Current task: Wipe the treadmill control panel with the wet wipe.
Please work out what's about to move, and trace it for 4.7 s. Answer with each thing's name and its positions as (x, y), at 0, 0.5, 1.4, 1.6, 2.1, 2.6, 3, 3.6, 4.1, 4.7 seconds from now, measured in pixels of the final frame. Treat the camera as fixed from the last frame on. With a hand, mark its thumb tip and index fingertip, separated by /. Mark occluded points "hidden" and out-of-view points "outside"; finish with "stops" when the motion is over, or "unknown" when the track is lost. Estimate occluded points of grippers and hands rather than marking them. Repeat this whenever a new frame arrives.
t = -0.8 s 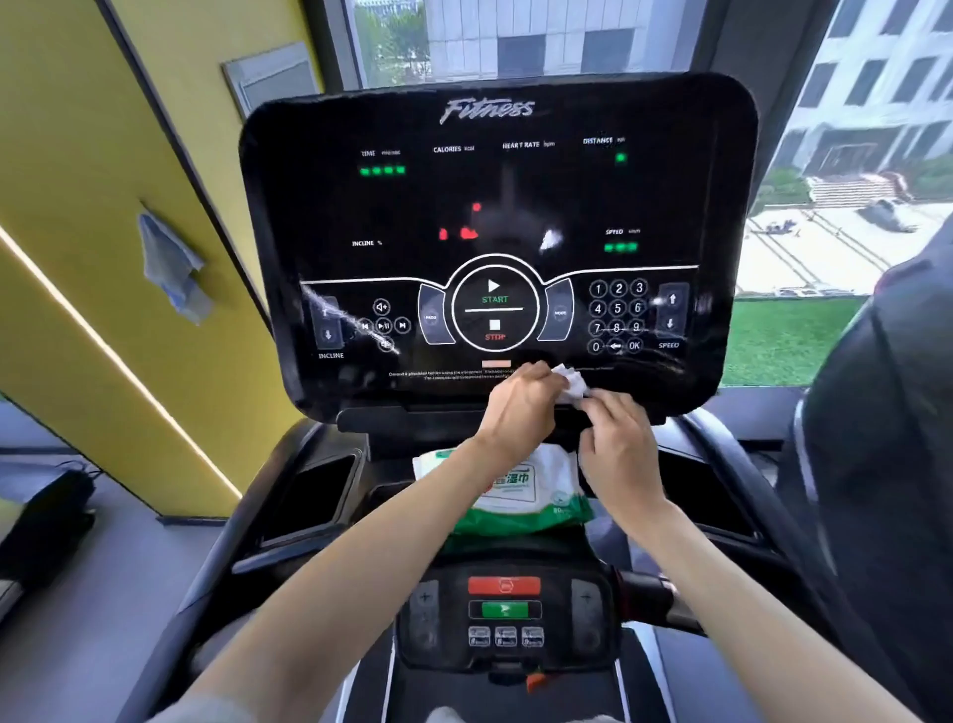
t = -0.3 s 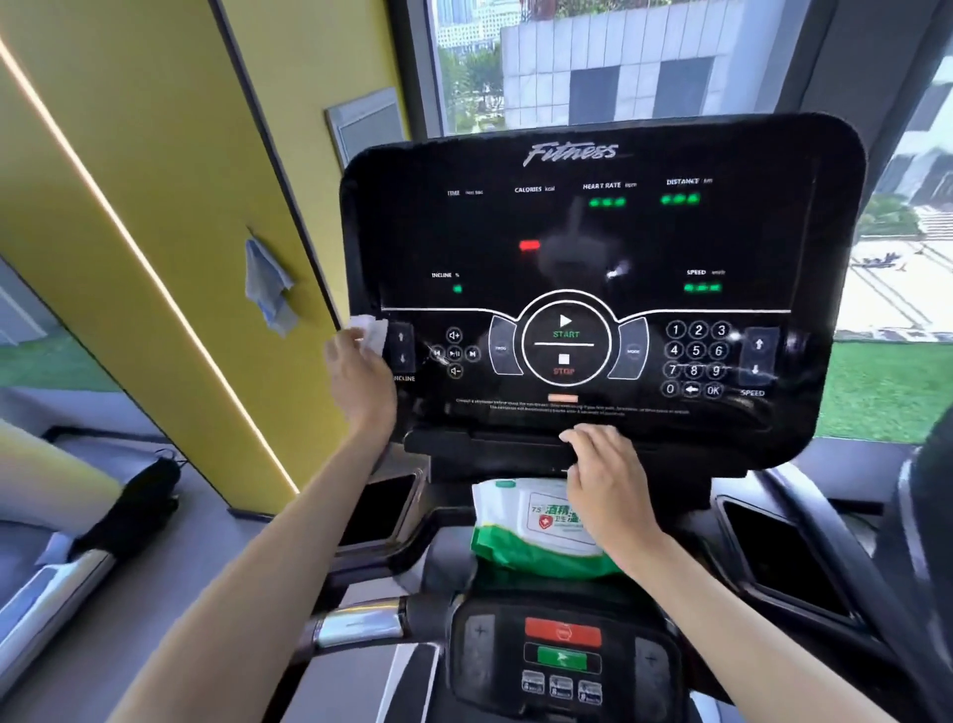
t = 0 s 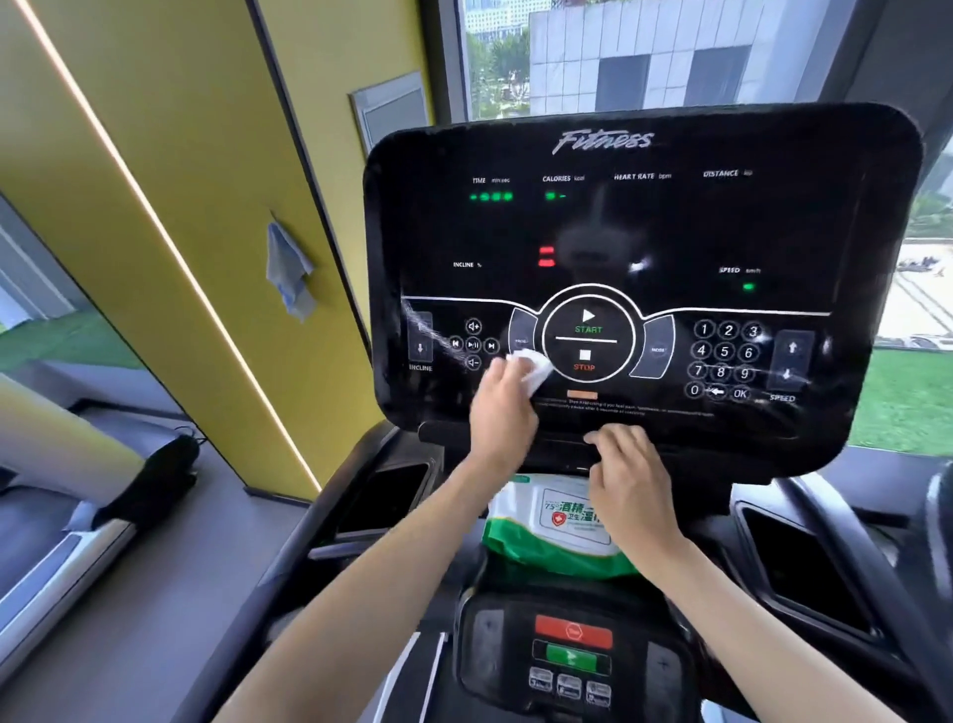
white wet wipe: (532, 368) (408, 345) (755, 396) (812, 405) (815, 191) (879, 194) (842, 322) (811, 436) (813, 455) (768, 399)
left hand: (511, 393)/(524, 375) (404, 370)/(407, 354) (732, 430)/(748, 408) (778, 445)/(802, 421) (822, 175)/(806, 181) (844, 225)/(871, 207) (810, 339)/(824, 321) (781, 461)/(795, 454) (789, 450)/(799, 458) (736, 393)/(769, 384)
right hand: (609, 471)/(593, 442) (607, 469)/(594, 445) (789, 489)/(775, 467) (829, 503)/(813, 491) (835, 497)/(829, 459) (824, 481)/(820, 441) (817, 495)/(811, 462) (801, 512)/(803, 495) (788, 508)/(792, 493) (804, 480)/(782, 449)

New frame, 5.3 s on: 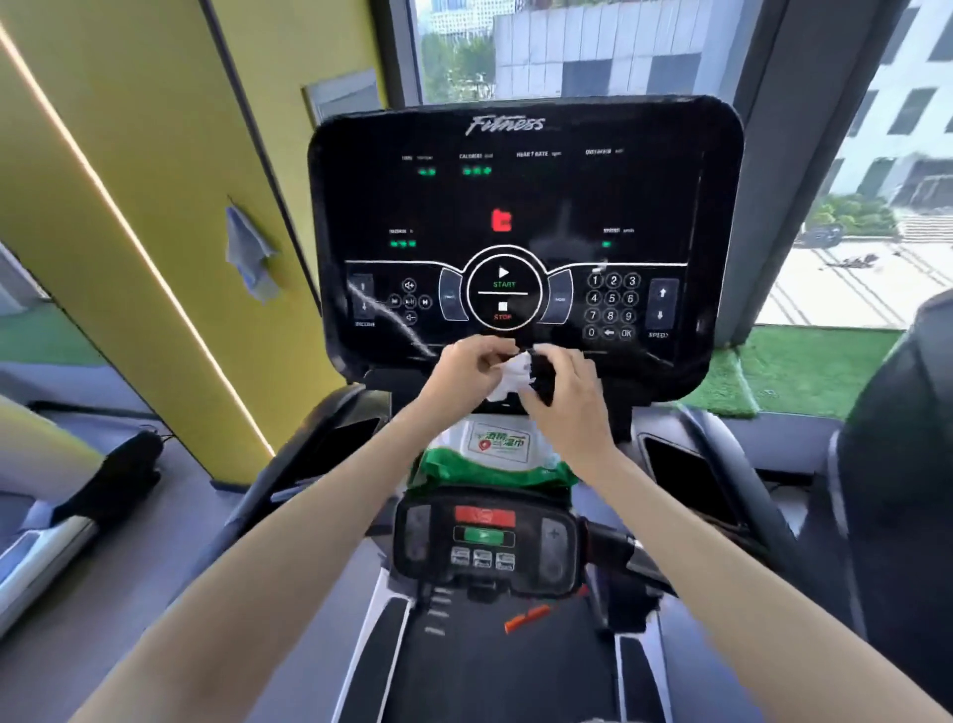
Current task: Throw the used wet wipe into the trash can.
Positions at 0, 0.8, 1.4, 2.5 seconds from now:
white wet wipe: (512, 374) (417, 488) (794, 707) hidden
left hand: (489, 373)/(514, 354) (388, 512)/(397, 474) (742, 683)/(734, 688) unknown
right hand: (522, 385)/(536, 354) (438, 492)/(444, 483) outside unknown

